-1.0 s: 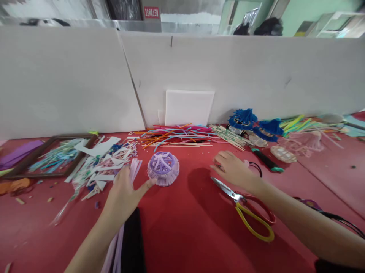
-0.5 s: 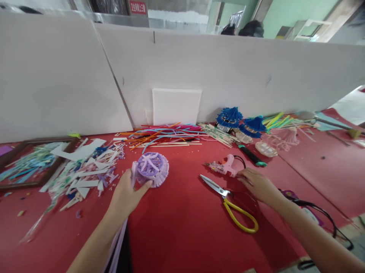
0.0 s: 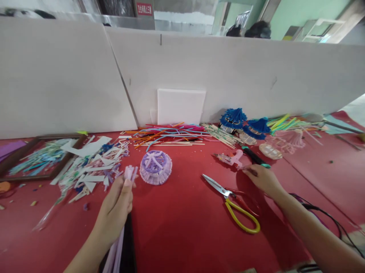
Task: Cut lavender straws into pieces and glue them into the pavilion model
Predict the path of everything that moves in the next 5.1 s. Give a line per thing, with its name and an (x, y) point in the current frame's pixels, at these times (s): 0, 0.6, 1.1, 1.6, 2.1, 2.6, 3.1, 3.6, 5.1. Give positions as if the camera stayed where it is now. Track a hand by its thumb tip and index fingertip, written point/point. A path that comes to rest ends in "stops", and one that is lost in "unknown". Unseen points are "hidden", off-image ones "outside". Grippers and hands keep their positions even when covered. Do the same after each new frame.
bundle of lavender straws: (120, 226) (145, 232) (145, 229) (153, 222) (154, 225) (152, 231) (156, 229) (153, 231) (157, 224)
yellow-handled scissors: (228, 197) (226, 194) (238, 190) stops
left hand: (134, 178)/(132, 188) (173, 187)/(171, 197) (169, 181)/(173, 187) (174, 183)/(175, 191) (174, 185)/(176, 194) (174, 188)/(175, 201) (174, 189)/(176, 202) (174, 188)/(174, 200) (176, 189)/(174, 197)
right hand: (244, 169)/(243, 171) (223, 195)/(220, 187) (200, 186)/(197, 184) (175, 183)/(175, 178) (175, 184)/(175, 182) (174, 188)/(175, 189) (173, 189)/(174, 191) (174, 191)/(172, 189) (176, 190)/(174, 189)

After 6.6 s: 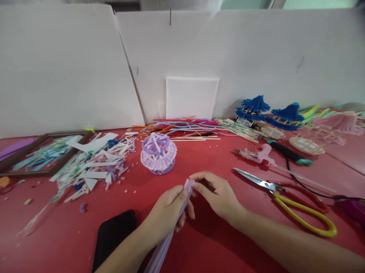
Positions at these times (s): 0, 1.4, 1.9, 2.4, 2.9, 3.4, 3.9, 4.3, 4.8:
bundle of lavender straws: (169, 234) (170, 236) (168, 232) (167, 230) (172, 214) (168, 228) (166, 232) stops
left hand: (190, 188)/(194, 197) (195, 188)/(192, 202) (187, 183)/(185, 199) (190, 187)/(189, 198) (189, 183)/(188, 198) (192, 185)/(194, 208) (192, 186)/(191, 192) (188, 184)/(186, 195) (189, 186)/(188, 196)
right hand: (193, 182)/(190, 180) (193, 187)/(194, 185) (188, 186)/(188, 179) (187, 185)/(188, 189) (185, 183)/(186, 187) (187, 185)/(183, 181) (188, 183)/(188, 185) (195, 180)/(198, 187) (195, 184)/(196, 187)

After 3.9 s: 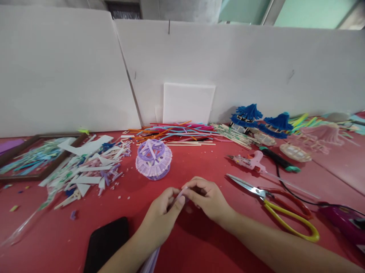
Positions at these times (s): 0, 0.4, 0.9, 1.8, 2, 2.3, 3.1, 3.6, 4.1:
left hand: (186, 194)/(185, 199) (182, 191)/(180, 202) (184, 194)/(182, 203) (186, 194)/(183, 204) (185, 194)/(182, 207) (185, 195)/(183, 206) (183, 192)/(182, 204) (189, 199)/(192, 220) (186, 199)/(180, 216)
right hand: (183, 191)/(183, 192) (189, 188)/(193, 194) (189, 192)/(190, 194) (188, 193)/(191, 194) (187, 192)/(190, 195) (185, 190)/(187, 193) (192, 190)/(180, 188) (185, 192)/(184, 200) (186, 194)/(180, 194)

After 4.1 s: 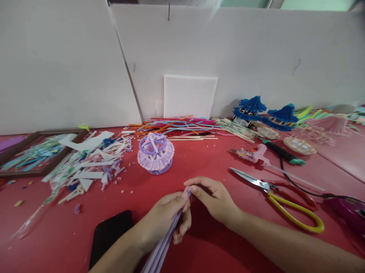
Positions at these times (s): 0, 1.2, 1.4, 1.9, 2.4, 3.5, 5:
bundle of lavender straws: (168, 237) (164, 236) (165, 236) (165, 245) (162, 248) (152, 236) outside
lavender pavilion model: (156, 153) (156, 153) (156, 153) (156, 153) (156, 153) (155, 153) (183, 180)
left hand: (190, 192)/(184, 209) (185, 187)/(182, 201) (185, 185)/(183, 201) (193, 192)/(187, 210) (192, 198)/(184, 215) (161, 172)/(164, 179) (173, 181)/(178, 191)
right hand: (189, 187)/(183, 187) (194, 179)/(185, 176) (194, 188)/(182, 183) (187, 191)/(183, 193) (188, 196)/(189, 197) (166, 145)/(165, 138) (189, 162)/(174, 154)

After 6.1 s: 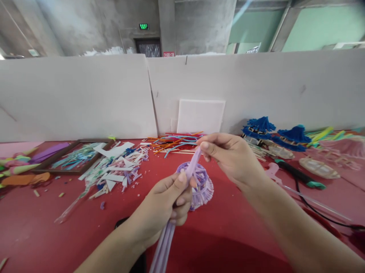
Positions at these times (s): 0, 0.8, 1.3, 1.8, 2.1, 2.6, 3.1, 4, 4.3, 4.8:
bundle of lavender straws: (170, 226) (209, 141) (174, 192) (162, 222) (164, 223) (165, 219) (165, 223) (166, 222) (167, 223) (173, 225)
left hand: (188, 171)/(193, 189) (149, 185)/(141, 196) (152, 155)/(159, 156) (184, 177)/(176, 193) (183, 183)/(176, 200) (186, 181)/(181, 196) (186, 188)/(183, 199) (189, 188)/(181, 199) (190, 188)/(183, 199) (193, 190)/(191, 199)
right hand: (195, 146)/(196, 146) (265, 104)/(266, 108) (220, 129)/(219, 130) (190, 157)/(190, 162) (187, 162)/(186, 164) (188, 163)/(183, 164) (190, 163)/(184, 166) stops

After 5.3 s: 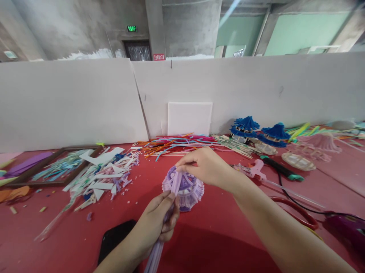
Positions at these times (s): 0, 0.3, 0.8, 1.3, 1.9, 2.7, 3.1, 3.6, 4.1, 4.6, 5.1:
bundle of lavender straws: (161, 231) (163, 232) (162, 231) (161, 232) (161, 232) (161, 232) (162, 233) (163, 237) (153, 237) (147, 241) (147, 269)
lavender pavilion model: (184, 188) (184, 188) (184, 188) (184, 188) (184, 188) (184, 188) (184, 188) (184, 188) (184, 188) (176, 158) (176, 161)
yellow-handled scissors: (308, 226) (308, 226) (308, 226) (308, 226) (308, 226) (308, 226) (308, 226) (308, 226) (308, 226) (308, 226) (271, 208)
left hand: (180, 192)/(176, 207) (181, 191)/(176, 206) (181, 191)/(176, 204) (178, 192)/(177, 207) (179, 192)/(176, 206) (180, 194)/(177, 205) (179, 195)/(174, 205) (180, 193)/(176, 205) (169, 196)/(165, 209) (162, 195)/(160, 211) (165, 215)/(163, 236)
right hand: (180, 168)/(174, 171) (180, 167)/(174, 172) (195, 165)/(175, 168) (184, 172)/(175, 169) (180, 169)/(176, 169) (179, 170)/(176, 170) (178, 168)/(177, 170) (179, 169)/(177, 170) (191, 207)/(199, 147) (174, 174)/(186, 144) (294, 221)/(287, 222)

